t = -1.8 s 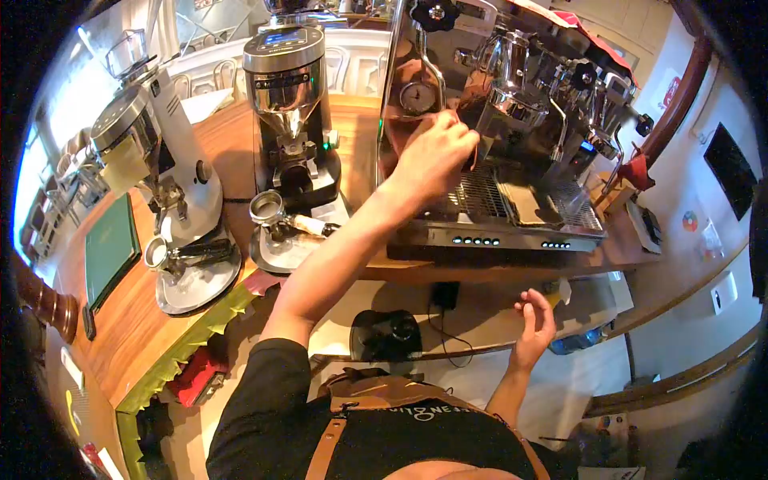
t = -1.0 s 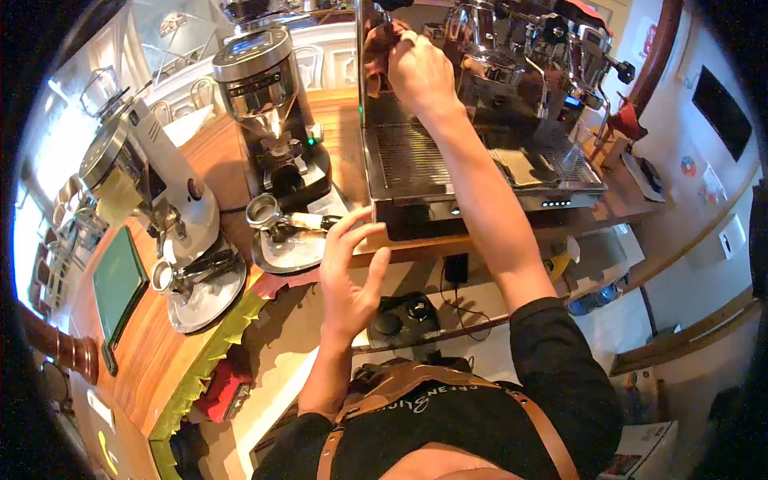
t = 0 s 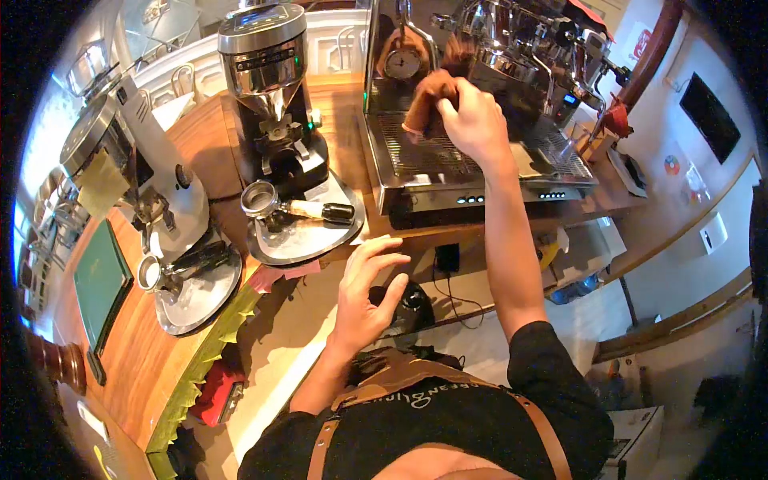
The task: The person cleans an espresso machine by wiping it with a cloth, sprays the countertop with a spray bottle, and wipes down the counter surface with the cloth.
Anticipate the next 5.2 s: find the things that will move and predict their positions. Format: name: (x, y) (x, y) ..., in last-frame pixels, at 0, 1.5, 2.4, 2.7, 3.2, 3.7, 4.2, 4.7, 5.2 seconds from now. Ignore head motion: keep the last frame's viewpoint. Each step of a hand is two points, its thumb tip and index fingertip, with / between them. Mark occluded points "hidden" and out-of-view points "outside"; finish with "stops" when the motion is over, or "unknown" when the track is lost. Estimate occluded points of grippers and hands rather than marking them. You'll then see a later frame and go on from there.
brown cleaning cloth: (430, 98) (511, 54) (606, 96) (582, 84) (587, 142) (632, 106) (589, 96) (517, 33) (546, 152)
left hand: (404, 279)/(404, 260) (416, 298)/(413, 282) (476, 284)/(473, 273) (489, 283)/(485, 273) (506, 280)/(502, 271) (502, 279)/(500, 268) (489, 280)/(487, 268) (451, 289)/(448, 276) (412, 299)/(409, 286)
right hand: (442, 97)/(450, 93) (531, 60)/(518, 57) (612, 96)/(611, 92) (579, 91)/(582, 87) (595, 150)/(599, 145) (638, 112)/(643, 103) (599, 94)/(590, 83) (509, 53)/(489, 36) (567, 168)/(560, 168)

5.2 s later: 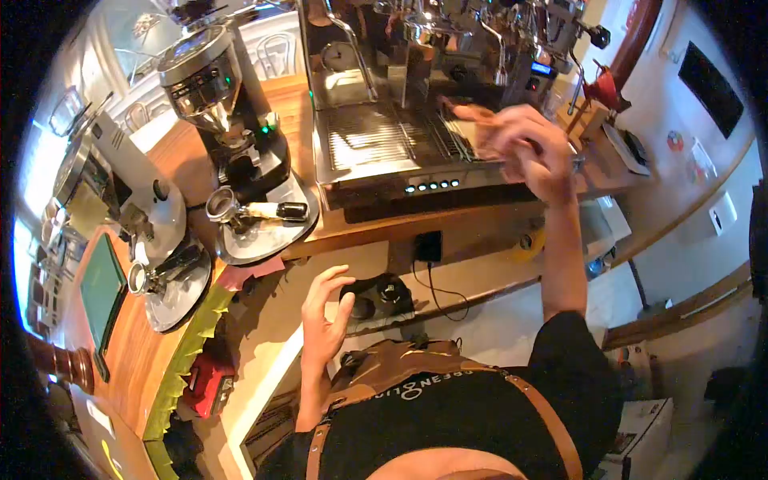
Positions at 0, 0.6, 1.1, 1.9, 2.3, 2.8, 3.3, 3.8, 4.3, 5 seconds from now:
brown cleaning cloth: (486, 125) (478, 261) (478, 266) (478, 266) (478, 266) (478, 266) (484, 251) (481, 254) (474, 264) (450, 267)
left hand: (352, 295)/(350, 281) (435, 309)/(432, 291) (388, 350)/(377, 340) (350, 324)/(337, 312) (364, 319)/(344, 298) (363, 313)/(346, 293) (371, 330)/(358, 315) (435, 279)/(425, 259) (431, 253)/(414, 228) (423, 222)/(421, 223)
right hand: (516, 141)/(505, 142) (468, 277)/(469, 255) (427, 291)/(421, 275) (412, 313)/(413, 297) (402, 305)/(412, 280) (384, 301)/(389, 276) (464, 267)/(468, 258) (470, 270)/(476, 248) (467, 283)/(467, 264) (449, 286)/(448, 271)

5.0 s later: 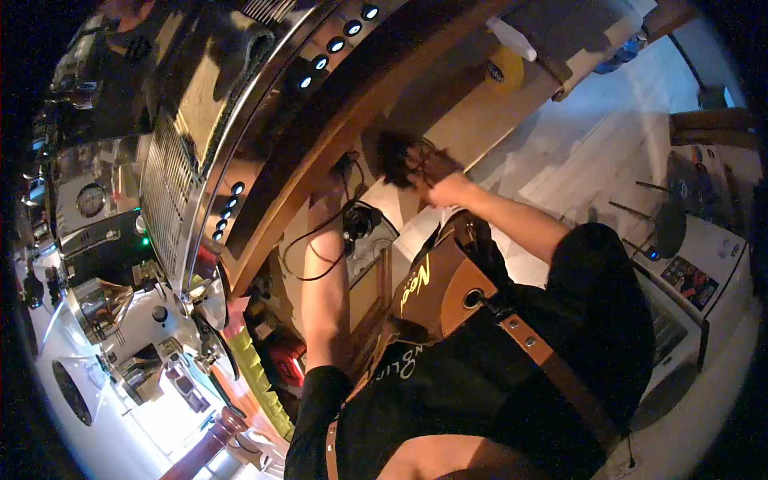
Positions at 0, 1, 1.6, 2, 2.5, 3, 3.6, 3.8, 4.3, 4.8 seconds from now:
brown cleaning cloth: (403, 158) (453, 128) (452, 140) (452, 140) (452, 140) (452, 140) (452, 140) (452, 140) (452, 140) (448, 133)
black smartphone with charging cable: (343, 163) (384, 108) (365, 238) (388, 329) (713, 96) hidden outside stops
yellow spray bottle with white trigger: (505, 62) (505, 62) (505, 62) (505, 62) (505, 62) (505, 62) (505, 62) (505, 62) (481, 66) (434, 267)
left hand: (329, 140)/(340, 130) (350, 115)/(360, 102) (380, 245)/(367, 229) (440, 346)/(354, 327) (669, 256)/(656, 156) (527, 117)/(494, 99) (446, 76)/(446, 82) (444, 47)/(445, 44) (496, 71)/(473, 64) (424, 252)/(403, 248)
right hand: (414, 183)/(404, 164) (445, 159)/(439, 133) (467, 196)/(471, 170) (462, 332)/(461, 298) (695, 169)/(702, 132) unknown

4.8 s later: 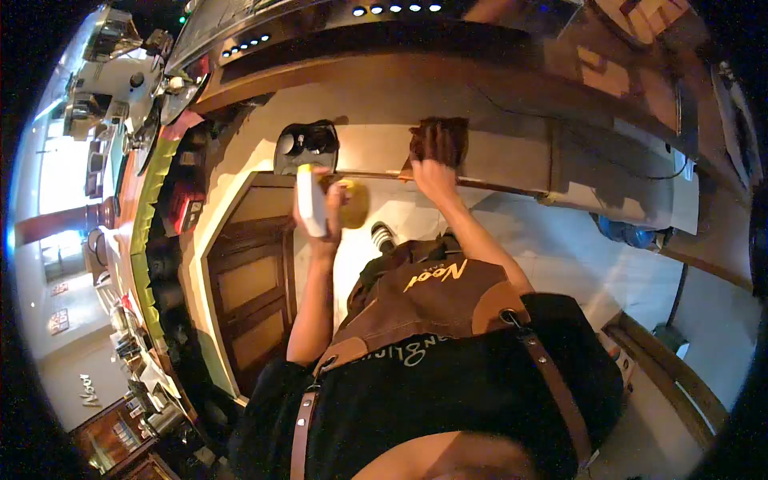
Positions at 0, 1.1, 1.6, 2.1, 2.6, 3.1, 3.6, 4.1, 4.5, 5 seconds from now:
brown cleaning cloth: (439, 142) (386, 104) (484, 136) (341, 99) (245, 145) (241, 234) (442, 149) (401, 87) (255, 131) (235, 169)
yellow spray bottle with white trigger: (332, 202) (252, 253) (207, 172) (196, 209) (182, 257) (179, 245) (190, 183) (211, 242) (219, 240) (192, 274)
left hand: (335, 185)/(325, 170) (252, 240)/(246, 232) (203, 156)/(198, 153) (186, 199)/(180, 197) (177, 248)/(173, 245) (179, 236)/(176, 231) (192, 170)/(185, 164) (208, 227)/(205, 223) (214, 215)/(215, 217) (193, 269)/(189, 263)
right hand: (413, 162)/(420, 142) (365, 122)/(370, 97) (453, 131)/(472, 117) (329, 101)/(323, 83) (238, 160)/(233, 152) (238, 228)/(234, 230) (423, 145)/(433, 133) (388, 88)/(387, 73) (239, 130)/(237, 116) (184, 222)/(179, 211)

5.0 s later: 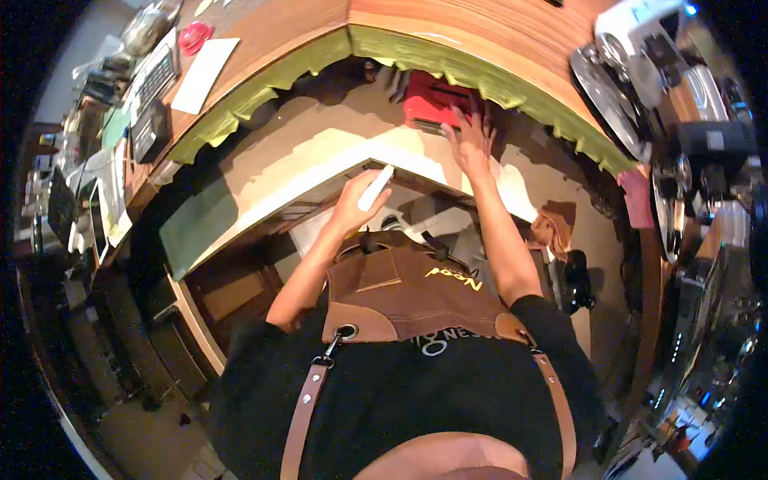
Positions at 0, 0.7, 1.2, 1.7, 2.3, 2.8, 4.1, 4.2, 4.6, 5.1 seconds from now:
brown cleaning cloth: (554, 227) (554, 227) (514, 162) (508, 152) (507, 158) (494, 166) (494, 134) (496, 146) (494, 139) (527, 159)
yellow spray bottle with white trigger: (376, 192) (449, 197) (409, 197) (354, 223) (402, 225) (393, 245) (375, 247) (373, 249) (385, 243) (377, 242)
left hand: (388, 193)/(389, 176) (464, 197)/(461, 185) (425, 199)/(417, 194) (371, 216)/(365, 212) (419, 222)/(414, 217) (408, 235)/(404, 233) (391, 238)/(386, 235) (388, 240)/(385, 236) (401, 235)/(399, 229) (393, 231)/(390, 227)
right hand: (443, 127)/(453, 108) (524, 161)/(540, 152) (480, 162)/(483, 163) (473, 166)/(474, 165) (475, 166)/(482, 146) (480, 161)/(482, 147) (476, 141)/(474, 130) (471, 151)/(474, 133) (467, 145)/(472, 133) (500, 156)/(506, 143)

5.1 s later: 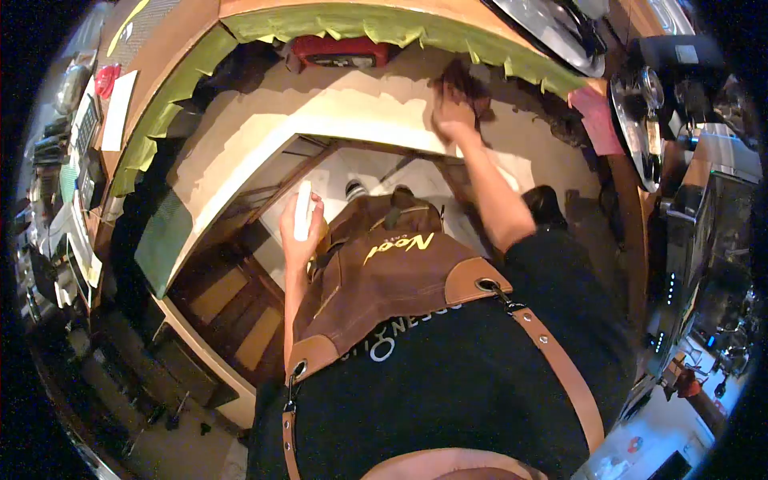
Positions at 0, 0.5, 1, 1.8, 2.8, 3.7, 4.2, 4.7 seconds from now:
brown cleaning cloth: (463, 96) (456, 119) (465, 85) (415, 88) (440, 122) (458, 96) (458, 104) (416, 105)
yellow spray bottle with white trigger: (306, 218) (300, 222) (301, 224) (301, 241) (303, 221) (312, 231) (320, 236) (337, 242)
left hand: (319, 204)/(316, 200) (311, 208)/(307, 205) (309, 208)/(305, 207) (310, 231)/(305, 226) (313, 209)/(309, 205) (322, 217)/(318, 214) (331, 221)/(327, 219) (349, 227)/(346, 224)
right hand: (434, 99)/(440, 85) (438, 114)/(442, 93) (446, 109)/(449, 98) (390, 97)/(394, 77) (418, 121)/(429, 101) (448, 87)/(446, 88) (443, 104)/(444, 90) (398, 113)/(400, 93)

